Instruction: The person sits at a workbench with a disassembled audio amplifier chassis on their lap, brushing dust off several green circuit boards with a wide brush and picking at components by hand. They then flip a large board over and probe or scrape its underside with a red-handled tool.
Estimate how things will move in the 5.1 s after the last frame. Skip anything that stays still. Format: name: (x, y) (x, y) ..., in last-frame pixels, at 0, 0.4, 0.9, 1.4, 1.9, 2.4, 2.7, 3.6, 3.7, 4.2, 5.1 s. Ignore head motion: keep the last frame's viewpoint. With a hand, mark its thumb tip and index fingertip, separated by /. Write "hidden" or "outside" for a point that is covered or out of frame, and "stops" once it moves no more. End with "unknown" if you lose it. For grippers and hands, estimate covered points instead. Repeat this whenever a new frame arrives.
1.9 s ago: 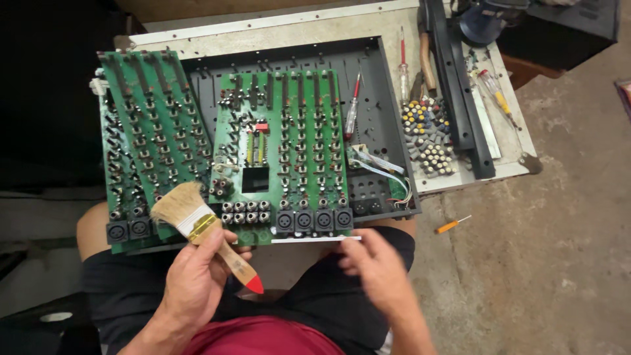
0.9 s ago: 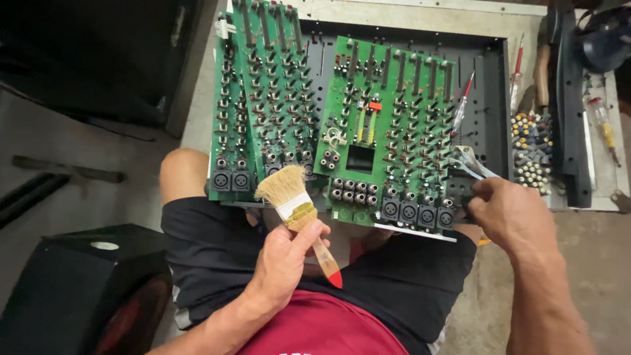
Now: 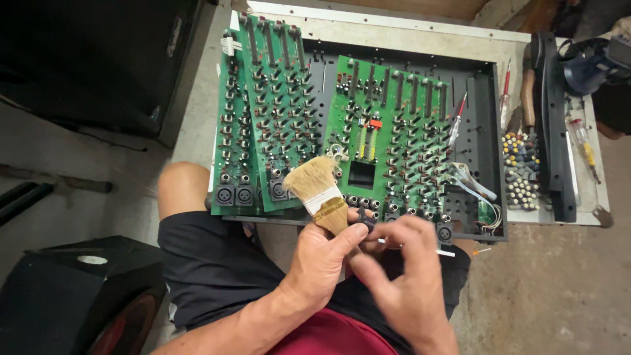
wooden paintbrush with red tip: (330, 209) (345, 207) (428, 165) stops
black XLR socket connector: (366, 224) (362, 222) (358, 219) (351, 227) (360, 249) (362, 252) (364, 253) (371, 245) stops
left hand: (359, 230)/(357, 218) (347, 217)/(357, 211) (337, 211)/(351, 221) (334, 216)/(353, 227) (342, 235)/(362, 250) (347, 243)/(367, 254) (353, 245)/(372, 257) (357, 249)/(371, 258) (357, 249)/(368, 260) (360, 250)/(372, 258) (360, 251)/(373, 256)
right hand: (362, 256)/(377, 231) (368, 260)/(376, 235) (425, 199)/(449, 181) outside (367, 280)/(380, 259) (360, 269)/(372, 249) (361, 264)/(371, 249) (372, 251)/(375, 244) (370, 251)/(374, 242) (367, 255)/(375, 237) (368, 255)/(375, 237)

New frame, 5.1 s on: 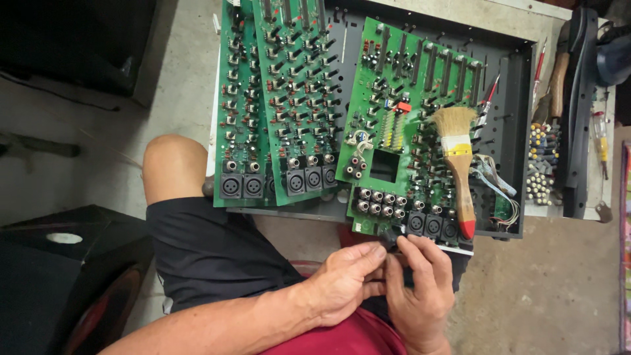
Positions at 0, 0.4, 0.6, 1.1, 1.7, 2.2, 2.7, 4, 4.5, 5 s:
black XLR socket connector: hidden hidden hidden hidden hidden hidden hidden (482, 230) (470, 225) (523, 213)
left hand: (379, 249)/(393, 254) (381, 244)/(394, 256) (382, 241)/(395, 254) (381, 238)/(394, 251) (366, 238)/(376, 238) (370, 234)/(381, 238) (370, 235)/(381, 238) (342, 235)/(343, 237) (363, 237)/(364, 239) (361, 248)/(362, 250)
right hand: (392, 256)/(403, 240) (392, 252)/(401, 229) (393, 250)/(402, 227) (394, 246)/(400, 224) (392, 245)/(402, 225) (391, 248)/(397, 233) (394, 246)/(395, 235) (508, 224)/(515, 214) (474, 227)/(469, 218) (535, 223)/(536, 210)

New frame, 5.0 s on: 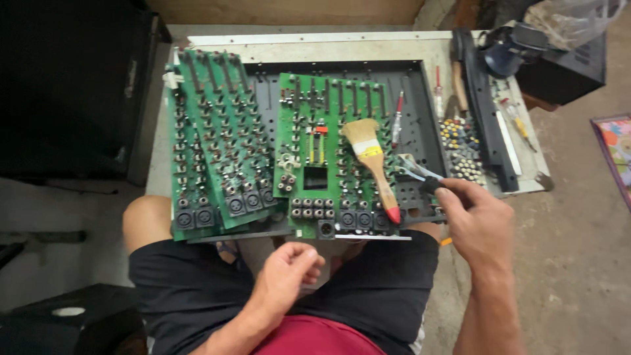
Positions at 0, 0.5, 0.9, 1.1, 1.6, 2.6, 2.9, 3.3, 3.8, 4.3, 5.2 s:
black XLR socket connector: (431, 186) (319, 244) (312, 242) (309, 242) (309, 243) (309, 245) (293, 237) (299, 237) (309, 238) (304, 242) (300, 241)
left hand: (311, 252)/(316, 255) (309, 262)/(307, 235) (303, 256)/(305, 231) (298, 250)/(307, 231) (301, 260)/(301, 230) (306, 265)/(304, 233) (297, 256)/(289, 225) (305, 250)/(296, 222) (310, 254)/(299, 224) (299, 257)/(292, 229) (304, 256)/(292, 230)
right hand: (440, 192)/(443, 182) (336, 248)/(327, 236) (331, 249)/(323, 235) (323, 256)/(320, 234) (319, 254)/(315, 233) (322, 252)/(322, 239) (333, 247)/(332, 235) (340, 245)/(342, 234) (326, 257)/(328, 245) (311, 267)/(310, 250) (310, 271)/(305, 249)

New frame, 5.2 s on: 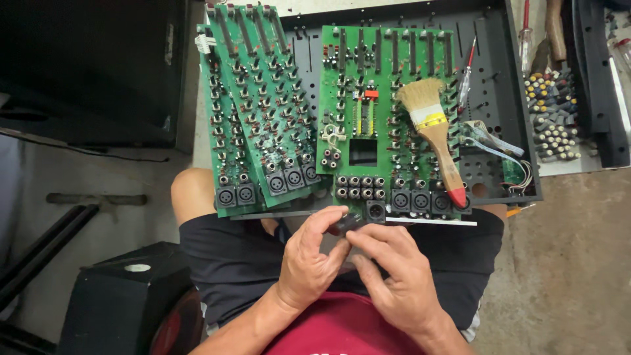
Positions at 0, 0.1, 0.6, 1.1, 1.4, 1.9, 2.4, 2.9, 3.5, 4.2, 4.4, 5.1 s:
black XLR socket connector: (347, 224) (346, 226) (344, 225) (354, 221) (358, 215) (361, 215) (361, 212) stops
left hand: (351, 239)/(339, 212) (351, 240)/(337, 213) (348, 241)/(337, 211) (349, 236)/(343, 209) (353, 230)/(355, 205) (357, 233)/(361, 204) (354, 232)/(356, 213) (344, 234)/(353, 213) (347, 234)/(355, 213) stops
right hand: (358, 257)/(353, 235) (355, 261)/(349, 239) (354, 258)/(351, 235) (358, 256)/(360, 231) (367, 256)/(368, 234) (375, 254)/(375, 237) (373, 224)/(376, 212) (366, 225)/(370, 211) (366, 226)/(372, 211) (368, 225)/(373, 215) stops

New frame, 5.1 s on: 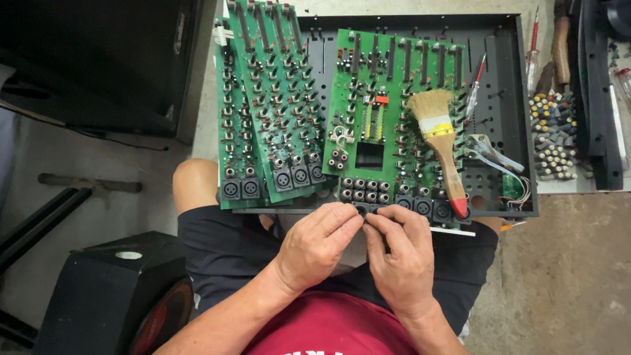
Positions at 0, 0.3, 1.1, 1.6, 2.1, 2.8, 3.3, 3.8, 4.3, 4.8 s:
left hand: (348, 236)/(358, 215) (349, 238)/(359, 217) (346, 238)/(358, 218) (350, 236)/(360, 217) (348, 234)/(357, 216) (339, 223)/(340, 212) (345, 224)/(353, 209) (350, 221)/(359, 211) stops
right hand: (368, 226)/(373, 216) (369, 228)/(373, 216) (397, 226)/(407, 213) (373, 230)/(381, 210) (367, 233)/(372, 203) (370, 231)/(369, 197) (365, 230)/(363, 199) (368, 231)/(364, 198) (363, 231)/(367, 200) (366, 231)/(359, 199)

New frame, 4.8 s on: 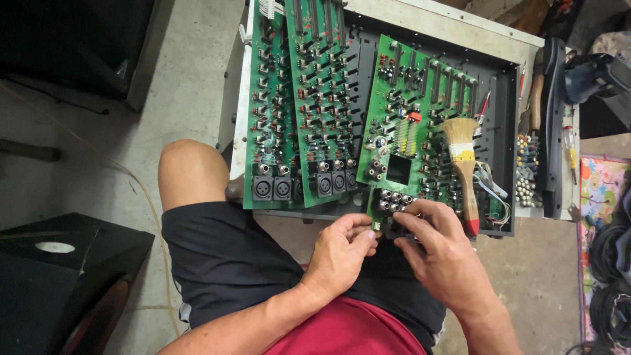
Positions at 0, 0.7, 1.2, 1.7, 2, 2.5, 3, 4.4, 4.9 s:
wooden paintbrush with red tip: (463, 167) (463, 167) (463, 167) (463, 170) (458, 167) (485, 163) (557, 166) (501, 174) (501, 176)
large green circuit board with square cutout: (423, 143) (423, 143) (423, 143) (422, 149) (420, 150) (424, 148) (454, 128) (442, 156) (419, 157)
left hand: (370, 231)/(375, 223) (373, 231)/(375, 223) (380, 250)/(373, 222) (397, 237)/(429, 218) (405, 235)/(431, 213) (417, 228)/(443, 204) (455, 206)/(491, 182) (369, 161)/(399, 157) (345, 163)/(377, 159)
right hand: (398, 246)/(398, 215) (396, 245)/(398, 217) (438, 241)/(452, 229) (475, 218)/(489, 216) (457, 211)/(479, 198) (506, 208)/(514, 193) (561, 200)/(563, 190) (494, 125)/(497, 110) (494, 112)/(505, 97)

